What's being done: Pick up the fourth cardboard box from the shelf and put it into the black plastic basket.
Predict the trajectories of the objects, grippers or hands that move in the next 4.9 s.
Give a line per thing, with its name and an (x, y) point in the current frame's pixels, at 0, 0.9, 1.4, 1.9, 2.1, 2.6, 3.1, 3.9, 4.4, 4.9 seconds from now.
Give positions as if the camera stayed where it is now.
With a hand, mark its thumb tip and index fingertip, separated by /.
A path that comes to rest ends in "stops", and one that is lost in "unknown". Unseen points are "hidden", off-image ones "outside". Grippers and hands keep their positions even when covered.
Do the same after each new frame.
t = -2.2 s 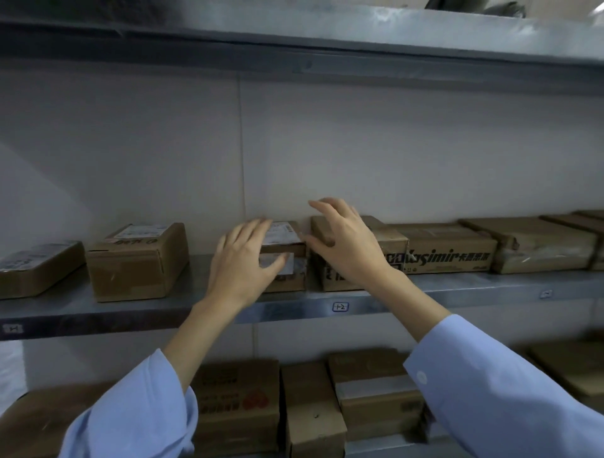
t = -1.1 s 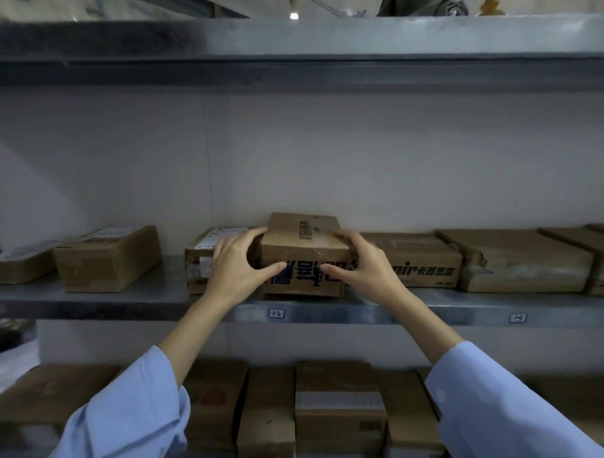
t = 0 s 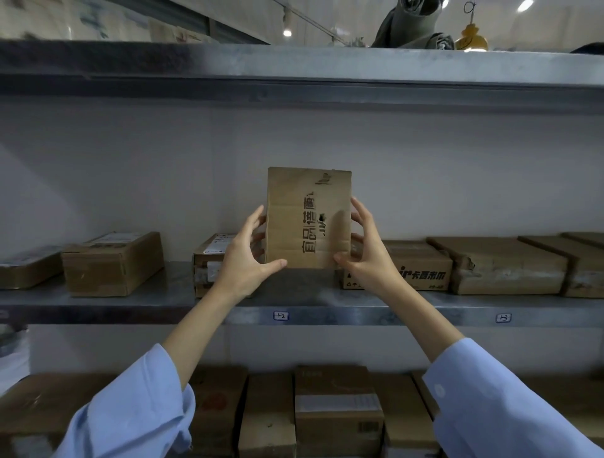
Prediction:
small cardboard box with black characters and blue note: (309, 218) (319, 221) (319, 220) (326, 237) (322, 244) (312, 233) (304, 224) (301, 218) (314, 235) (315, 243)
left hand: (288, 261)/(262, 205) (300, 248)/(271, 207) (295, 254)/(277, 217) (287, 254)/(280, 210) (273, 252)/(266, 198) (268, 251)/(256, 214) (269, 251)/(251, 206) (276, 251)/(252, 213) (277, 263)/(263, 219) (266, 266)/(252, 213)
right hand: (334, 256)/(351, 197) (332, 250)/(359, 205) (332, 254)/(357, 213) (345, 267)/(365, 218) (347, 278)/(362, 223) (358, 248)/(378, 222) (349, 240)/(363, 210) (348, 237)/(350, 208) (340, 264)/(357, 213) (344, 276)/(358, 221)

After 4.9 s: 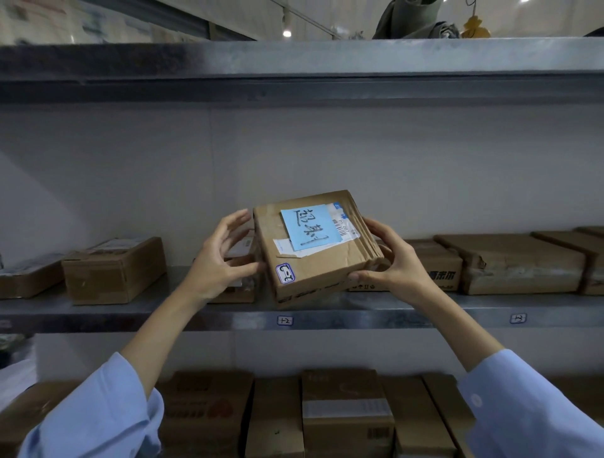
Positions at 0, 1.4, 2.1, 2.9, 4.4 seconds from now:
small cardboard box with black characters and blue note: (317, 246) (313, 242) (311, 310) hidden hidden
left hand: (267, 270)/(252, 215) (281, 293)/(263, 241) (286, 376)/(256, 308) unknown
right hand: (348, 279)/(362, 220) (364, 268)/(366, 237) (362, 338)/(363, 299) unknown

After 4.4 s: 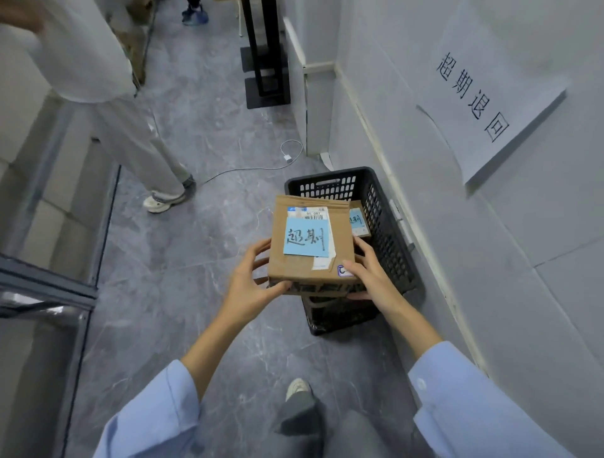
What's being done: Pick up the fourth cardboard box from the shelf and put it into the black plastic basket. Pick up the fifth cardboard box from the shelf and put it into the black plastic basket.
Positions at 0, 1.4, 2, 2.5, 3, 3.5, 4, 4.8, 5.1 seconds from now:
small cardboard box with black characters and blue note: (313, 245) (321, 259) (315, 241) hidden hidden hidden hidden hidden hidden
left hand: (294, 280)/(276, 238) (305, 246)/(292, 229) (283, 242)/(265, 227) (99, 339)/(46, 336) unknown
right hand: (340, 258)/(351, 233) (334, 267)/(337, 256) (309, 234)/(309, 218) (139, 299)/(122, 271) unknown

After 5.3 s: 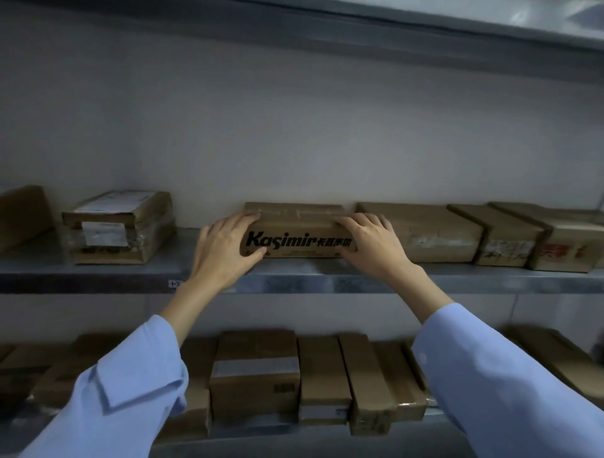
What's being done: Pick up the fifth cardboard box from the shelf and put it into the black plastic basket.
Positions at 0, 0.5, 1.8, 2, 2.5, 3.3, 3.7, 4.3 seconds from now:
Kasimir cardboard box: (297, 231) (282, 231) (291, 195) (288, 201) (290, 209) (297, 234) stops
left hand: (266, 247)/(256, 214) (246, 244)/(233, 212) (249, 225)/(222, 187) (251, 227)/(222, 182) (251, 229)/(224, 195) (260, 246)/(247, 218) (267, 231)/(254, 201) (376, 239)/(359, 205)
right hand: (338, 245)/(337, 215) (322, 241)/(327, 214) (331, 223)/(359, 185) (328, 225)/(361, 177) (336, 227)/(354, 199) (338, 239)/(355, 218) (352, 220)/(364, 190) (456, 242)/(466, 212)

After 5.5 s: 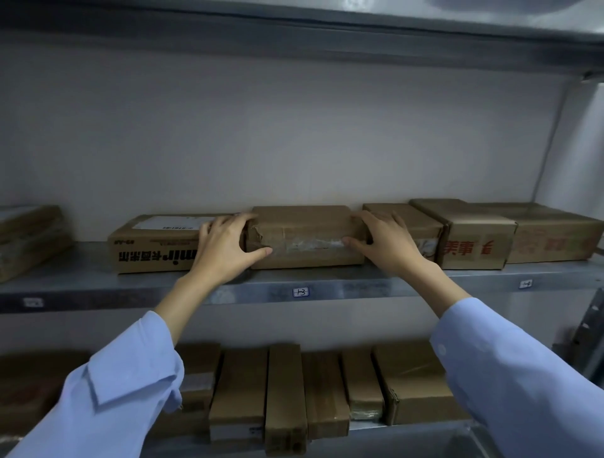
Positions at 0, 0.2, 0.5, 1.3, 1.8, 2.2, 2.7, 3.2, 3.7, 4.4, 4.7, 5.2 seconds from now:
wide cardboard box with red characters and blue note: (306, 237) (309, 224) (312, 198) (308, 188) (311, 189) (307, 189) (306, 198) (315, 202) (308, 216) (294, 206) (294, 194) (293, 186)
left hand: (272, 247)/(256, 216) (273, 239)/(255, 207) (273, 211)/(255, 185) (269, 219)/(244, 168) (271, 217)/(253, 181) (272, 209)/(246, 169) (267, 220)/(244, 187) (256, 220)/(253, 187) (244, 222)/(236, 175) (243, 236)/(236, 199) (251, 238)/(246, 193) (271, 239)/(251, 188)
right hand: (345, 234)/(354, 213) (348, 226)/(357, 204) (356, 209)/(365, 190) (348, 217)/(373, 166) (350, 214)/(376, 176) (343, 209)/(372, 169) (346, 214)/(373, 189) (348, 217)/(374, 181) (358, 228)/(372, 187) (343, 215)/(371, 172) (336, 217)/(350, 189) (327, 218)/(341, 190)

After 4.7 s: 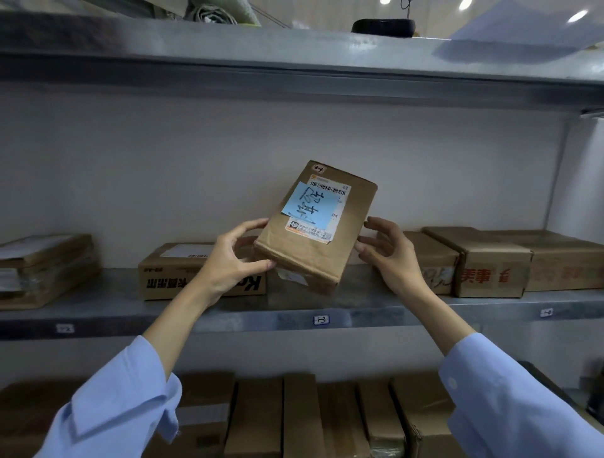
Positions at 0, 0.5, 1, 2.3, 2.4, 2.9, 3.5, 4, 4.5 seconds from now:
wide cardboard box with red characters and blue note: (316, 225) (316, 217) (323, 225) (315, 236) (313, 232) (303, 235) (295, 303) outside hidden
left hand: (275, 267)/(271, 224) (294, 267)/(274, 219) (302, 271)/(280, 230) (270, 250)/(252, 210) (268, 250)/(248, 213) (260, 266)/(238, 219) (244, 361)/(207, 298) outside unknown
right hand: (356, 246)/(368, 219) (348, 248)/(360, 220) (342, 269)/(362, 221) (376, 260)/(389, 223) (377, 253)/(393, 221) (373, 255)/(377, 231) (385, 307)/(374, 281) outside unknown

